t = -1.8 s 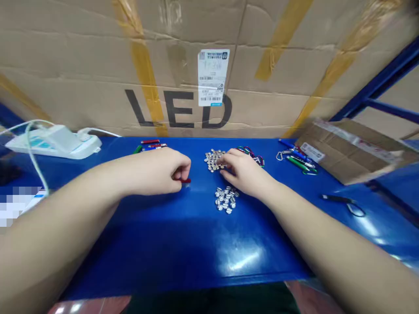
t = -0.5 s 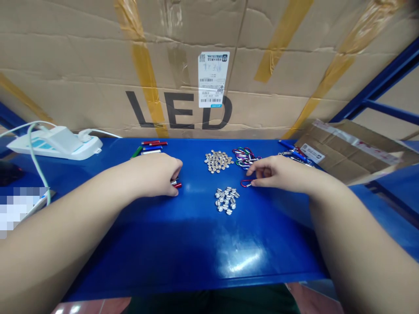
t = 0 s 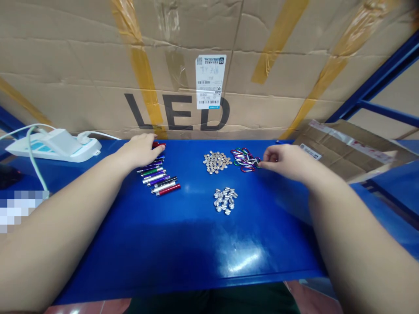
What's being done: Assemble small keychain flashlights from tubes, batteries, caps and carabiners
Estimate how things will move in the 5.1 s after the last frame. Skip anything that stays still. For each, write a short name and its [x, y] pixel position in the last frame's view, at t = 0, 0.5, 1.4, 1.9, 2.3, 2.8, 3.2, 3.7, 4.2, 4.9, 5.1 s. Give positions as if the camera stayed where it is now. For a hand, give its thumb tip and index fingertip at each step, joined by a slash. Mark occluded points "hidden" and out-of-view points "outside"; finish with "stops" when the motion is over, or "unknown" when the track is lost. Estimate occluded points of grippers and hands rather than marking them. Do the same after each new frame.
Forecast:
blue flashlight tube: hidden hidden [275, 140] [212, 174] [215, 172] [211, 173] [213, 172] [213, 175] [215, 177] [215, 180] [216, 180]
left hand: [165, 145]/[156, 138] [168, 146]/[159, 149] [180, 139]/[180, 138] [223, 179]/[217, 177] [216, 175]/[212, 176] [210, 175]/[222, 165] [211, 176]/[222, 166] [210, 178]/[223, 171] [212, 181]/[225, 174] [216, 189]/[219, 190] [218, 189]/[218, 190]

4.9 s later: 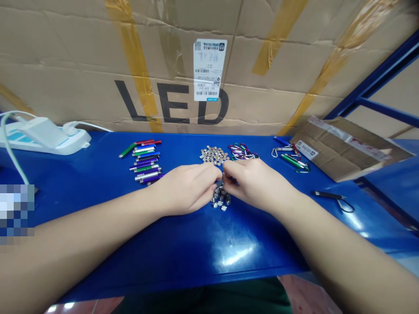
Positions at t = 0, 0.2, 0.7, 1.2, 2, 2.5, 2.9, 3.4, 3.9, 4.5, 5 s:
blue flashlight tube: [211, 176] [211, 177] [211, 179] [202, 176] [205, 171] [212, 174] [210, 175] [214, 174] [212, 169] [206, 166] [203, 155]
blue carabiner: [225, 173] [225, 173] [226, 174] [246, 168] hidden hidden hidden hidden hidden hidden hidden
left hand: [213, 184]/[216, 186] [214, 185]/[215, 186] [219, 186]/[211, 183] [212, 175]/[200, 179] [212, 174]/[212, 168] [215, 178]/[218, 175] [217, 183]/[217, 177] [219, 171]/[213, 180] [217, 166]/[211, 175] [219, 163]/[209, 172] [208, 149]/[204, 155]
right hand: [228, 178]/[232, 183] [226, 184]/[231, 188] [230, 178]/[239, 185] [248, 172]/[252, 168] [233, 164]/[241, 162] [218, 174]/[226, 184] [220, 179]/[230, 187] [224, 175]/[231, 184] [219, 173]/[223, 173] [216, 171]/[224, 173] [225, 163]/[227, 163]

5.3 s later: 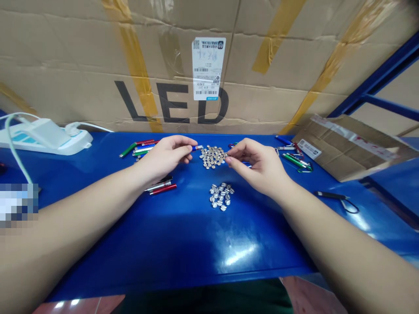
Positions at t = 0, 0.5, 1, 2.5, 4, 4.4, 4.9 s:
blue flashlight tube: [194, 148] [192, 153] [190, 144] [142, 133] hidden hidden [143, 142]
silver flashlight tube: hidden hidden hidden hidden [286, 150] [271, 150] [232, 151]
silver carabiner: hidden hidden hidden hidden [276, 152] [289, 121] [251, 138]
left hand: [192, 147]/[197, 145] [193, 157]/[200, 150] [195, 144]/[186, 145] [140, 137]/[141, 131] [156, 140]/[155, 139] [155, 136]/[153, 136] [210, 170]/[215, 149]
right hand: [225, 160]/[229, 158] [224, 161]/[227, 159] [232, 170]/[229, 172] [243, 156]/[245, 156] [280, 151]/[276, 150] [282, 132]/[284, 129] [246, 152]/[251, 149]

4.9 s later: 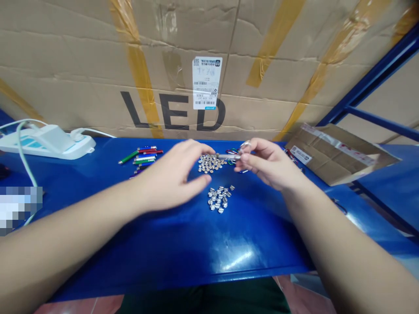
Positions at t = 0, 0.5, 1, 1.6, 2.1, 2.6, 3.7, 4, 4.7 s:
silver flashlight tube: [228, 157] [210, 177] [207, 173] [209, 186] [205, 179] [200, 176] [209, 201] [202, 188] [206, 168]
silver carabiner: [245, 146] [229, 169] [227, 168] [222, 182] [221, 179] [222, 172] [211, 176] [239, 158] [251, 166]
left hand: [208, 174]/[213, 155] [219, 180]/[220, 175] [213, 174]/[219, 168] [218, 188]/[218, 184] [216, 179]/[220, 173] [211, 172]/[211, 173] [232, 186]/[219, 189] [223, 175]/[209, 175] [214, 175]/[209, 168]
right hand: [240, 158]/[245, 155] [217, 174]/[222, 172] [219, 174]/[224, 168] [215, 175]/[222, 175] [216, 180]/[221, 170] [221, 175]/[217, 173] [212, 176]/[214, 175] [236, 156]/[240, 155] [248, 154]/[250, 152]

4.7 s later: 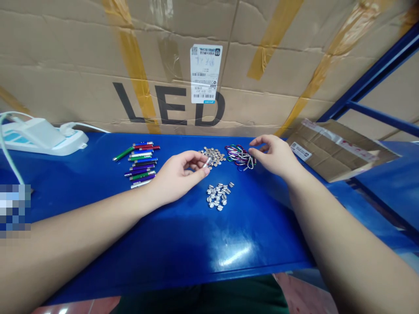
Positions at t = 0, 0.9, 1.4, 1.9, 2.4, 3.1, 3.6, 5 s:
silver flashlight tube: [205, 165] [213, 168] [212, 168] [213, 166] [213, 168] [204, 173] [209, 171] [193, 155]
left hand: [213, 172]/[208, 164] [210, 171]/[215, 169] [213, 170]/[217, 171] [216, 161]/[207, 179] [210, 166]/[202, 179] [212, 178]/[211, 168] [213, 167]/[205, 180] [199, 159]/[197, 156]
right hand: [247, 150]/[250, 148] [224, 169]/[229, 166] [223, 169]/[231, 168] [220, 172]/[229, 169] [219, 171]/[227, 169] [217, 172]/[225, 170] [217, 173]/[225, 170] [229, 175]/[227, 175]

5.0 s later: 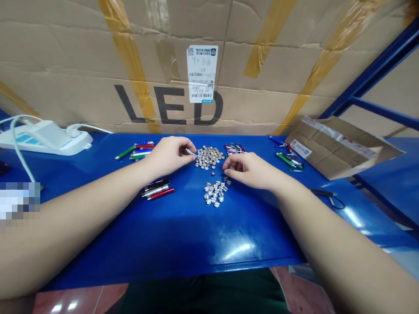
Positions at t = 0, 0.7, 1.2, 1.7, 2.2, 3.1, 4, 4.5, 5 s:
silver flashlight tube: [191, 153] [158, 155] stops
green flashlight with carabiner: [285, 160] [285, 160] [285, 159] [265, 143] [208, 169] [210, 171] [198, 172] [204, 167] [202, 166]
left hand: [197, 157]/[195, 154] [163, 154]/[162, 152] [163, 153]/[161, 155] [189, 158]/[192, 151] [209, 175]/[215, 166] [208, 175]/[215, 170] [206, 172]/[208, 167] [206, 171]/[212, 165] [203, 168]/[208, 163]
right hand: [226, 173]/[224, 173] [233, 166]/[232, 165] [292, 157]/[291, 160] [260, 142]/[263, 144] [214, 173]/[218, 166] [213, 177]/[224, 178] [213, 168]/[216, 160] [216, 167]/[217, 165] [218, 167]/[216, 166]

